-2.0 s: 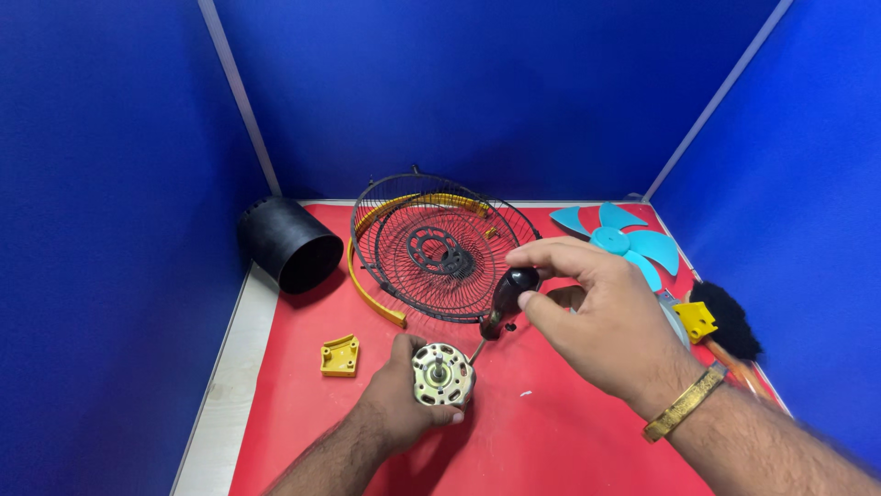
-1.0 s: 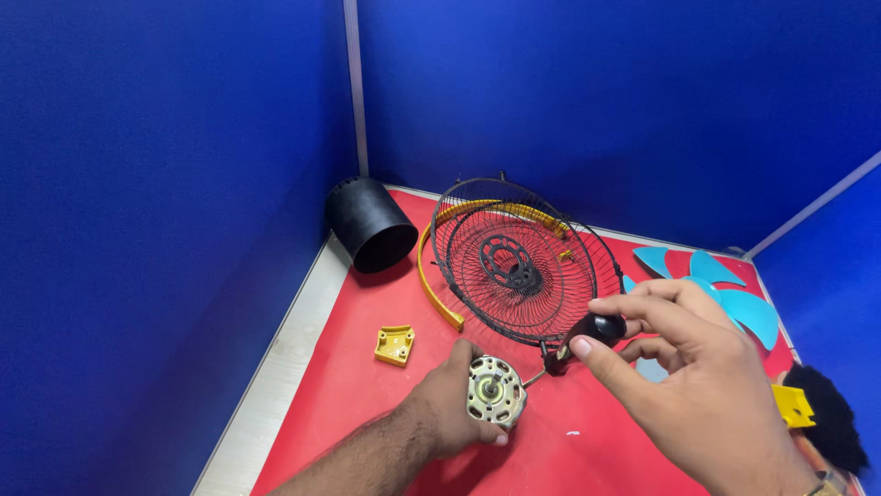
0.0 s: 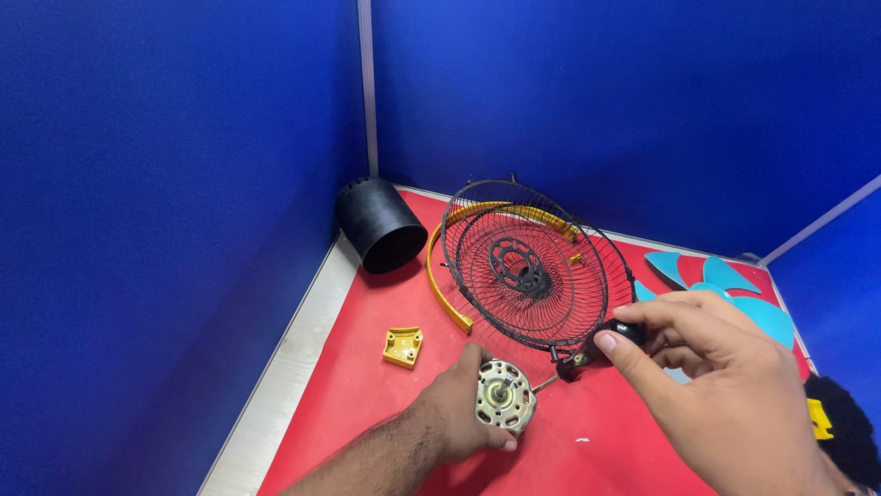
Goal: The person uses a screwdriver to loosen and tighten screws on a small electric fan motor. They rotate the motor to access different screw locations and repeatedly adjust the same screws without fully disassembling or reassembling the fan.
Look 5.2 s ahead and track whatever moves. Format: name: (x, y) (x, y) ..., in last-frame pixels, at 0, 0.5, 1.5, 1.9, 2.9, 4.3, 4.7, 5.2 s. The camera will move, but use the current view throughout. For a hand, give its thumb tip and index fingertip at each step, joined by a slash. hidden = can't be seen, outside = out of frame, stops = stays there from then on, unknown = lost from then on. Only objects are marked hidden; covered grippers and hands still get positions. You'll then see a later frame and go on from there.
right hand: (616, 345)/(617, 314) (618, 340)/(619, 307) (584, 346)/(588, 315) (591, 354)/(587, 312) (593, 359)/(590, 322) (629, 380)/(623, 341) (622, 360)/(610, 312) (622, 359)/(611, 316)

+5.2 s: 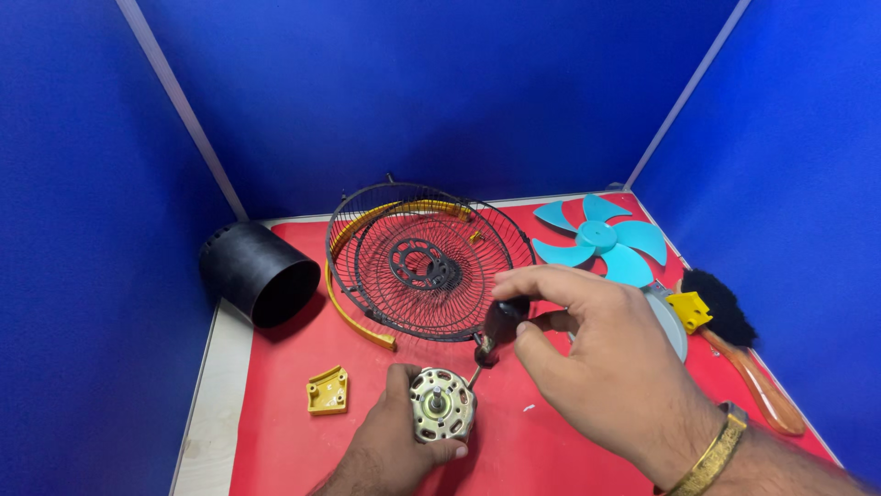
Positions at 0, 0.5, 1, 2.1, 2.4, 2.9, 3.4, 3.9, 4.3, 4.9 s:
black-handled screwdriver: (493, 342) (492, 339) (490, 331) (490, 333) (496, 329) (497, 339) (496, 337) (496, 340) (503, 344) (517, 347)
right hand: (518, 327)/(497, 289) (516, 327)/(496, 291) (505, 323)/(496, 279) (504, 323)/(499, 291) (537, 301)/(512, 266) (521, 309)/(512, 282) (520, 310)/(507, 277) (514, 325)/(503, 285) (528, 322)/(495, 283) (532, 329)/(502, 283)

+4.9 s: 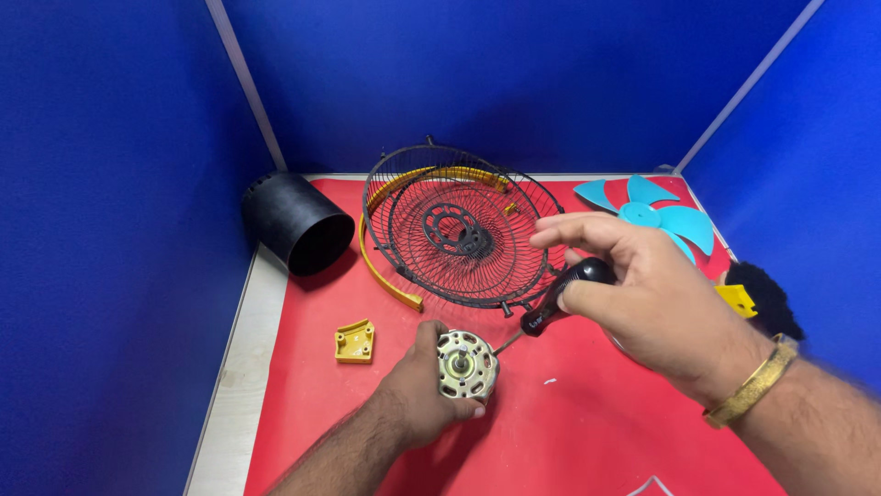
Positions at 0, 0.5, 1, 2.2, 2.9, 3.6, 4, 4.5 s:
small metal fan motor: (465, 365) (466, 365) (466, 366) (467, 365) (464, 369) (463, 365) (450, 371) (552, 363)
black-handled screwdriver: (546, 311) (538, 309) (548, 305) (543, 303) (545, 305) (568, 336) (639, 418) (680, 232)
left hand: (478, 415)/(443, 335) (478, 415)/(444, 336) (478, 416)/(444, 335) (478, 416)/(444, 334) (476, 419)/(442, 337) (478, 412)/(434, 341) (475, 403)/(424, 346) (513, 392)/(508, 318)
right hand: (564, 295)/(537, 247) (549, 271)/(581, 250) (574, 257)/(583, 237) (568, 264)/(599, 230) (577, 267)/(566, 226) (579, 333)/(581, 318) (641, 434)/(619, 427) (621, 282)/(636, 286)

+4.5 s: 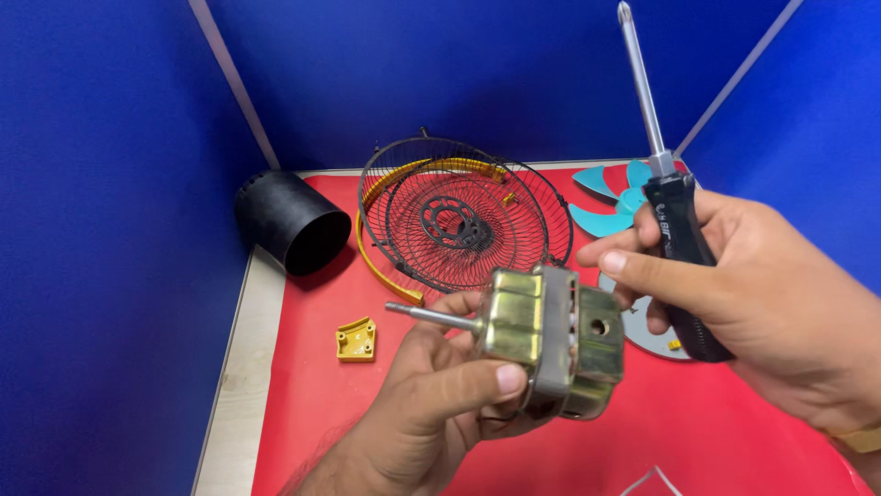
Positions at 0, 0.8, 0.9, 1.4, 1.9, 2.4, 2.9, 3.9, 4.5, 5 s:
small metal fan motor: (548, 344) (533, 315) (536, 314) (538, 311) (546, 302) (551, 294) (547, 292) (547, 286) (534, 327) (562, 365)
black-handled screwdriver: (673, 207) (594, 207) (604, 209) (626, 199) (633, 193) (633, 176) (628, 176) (629, 170) (664, 234) (788, 304)
small metal screw: hidden hidden hidden hidden hidden hidden (547, 226) (550, 218) (534, 266) (568, 306)
left hand: (508, 374)/(503, 302) (516, 335)/(484, 283) (519, 335)/(482, 282) (528, 337)/(482, 277) (538, 330)/(491, 265) (540, 327)/(494, 258) (539, 325)/(489, 254) (535, 324)/(487, 250) (528, 356)/(490, 295) (559, 393)/(516, 330)
right hand: (616, 260)/(631, 264) (562, 247)/(575, 239) (577, 246)/(584, 240) (594, 226)/(603, 220) (608, 231)/(606, 201) (606, 207)/(605, 211) (610, 218)/(609, 202) (607, 199)/(612, 196) (644, 260)/(646, 267) (731, 315)/(747, 315)

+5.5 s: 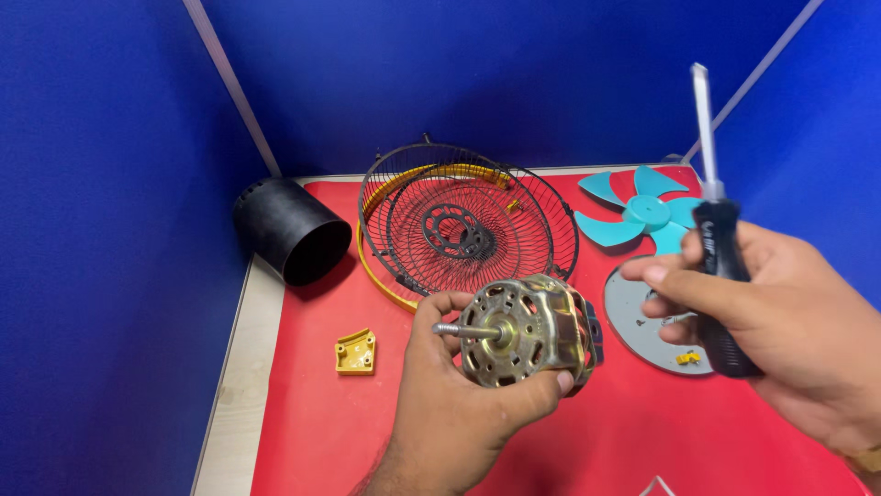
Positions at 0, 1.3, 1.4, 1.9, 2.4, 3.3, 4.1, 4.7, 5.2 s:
small metal fan motor: (527, 335) (516, 350) (517, 355) (514, 354) (520, 360) (477, 399) (489, 411) (489, 416) (477, 373)
black-handled screwdriver: (719, 231) (571, 257) (570, 264) (568, 262) (594, 242) (736, 290) (531, 334) (549, 339) (561, 354)
left hand: (562, 379)/(483, 301) (555, 403)/(485, 313) (559, 410)/(489, 313) (558, 412)/(489, 315) (561, 421)/(495, 315) (493, 441)/(451, 360) (508, 458)/(467, 380) (491, 478)/(462, 403) (487, 424)/(433, 352)
right hand: (668, 269)/(678, 273) (554, 309)/(564, 313) (557, 317)/(572, 318) (563, 326)/(562, 302) (589, 298)/(568, 285) (713, 313)/(720, 316) (478, 415)/(514, 357) (528, 402)/(535, 363) (580, 395)/(580, 349)

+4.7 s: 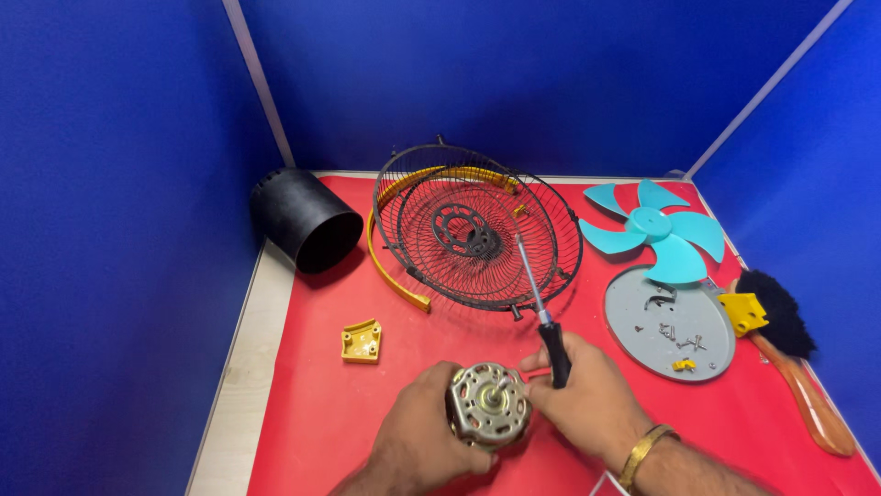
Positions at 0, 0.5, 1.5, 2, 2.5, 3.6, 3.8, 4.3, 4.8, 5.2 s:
small metal fan motor: (489, 405) (477, 364) stops
black-handled screwdriver: (551, 335) (569, 346) (473, 299) (455, 304) (441, 306) (445, 295) stops
left hand: (489, 464)/(463, 392) (485, 414)/(435, 342) (472, 371)/(460, 343) (470, 370)/(463, 348) (467, 374)/(452, 351) (458, 370)/(451, 357) stops
right hand: (528, 394)/(535, 357) (587, 384)/(586, 342) (487, 300)/(481, 284) (438, 284)/(464, 274) (429, 301)/(429, 268) (437, 282)/(445, 234) (452, 273)/(436, 230) (455, 271)/(436, 225) (450, 271)/(441, 234) (453, 272)/(433, 241)

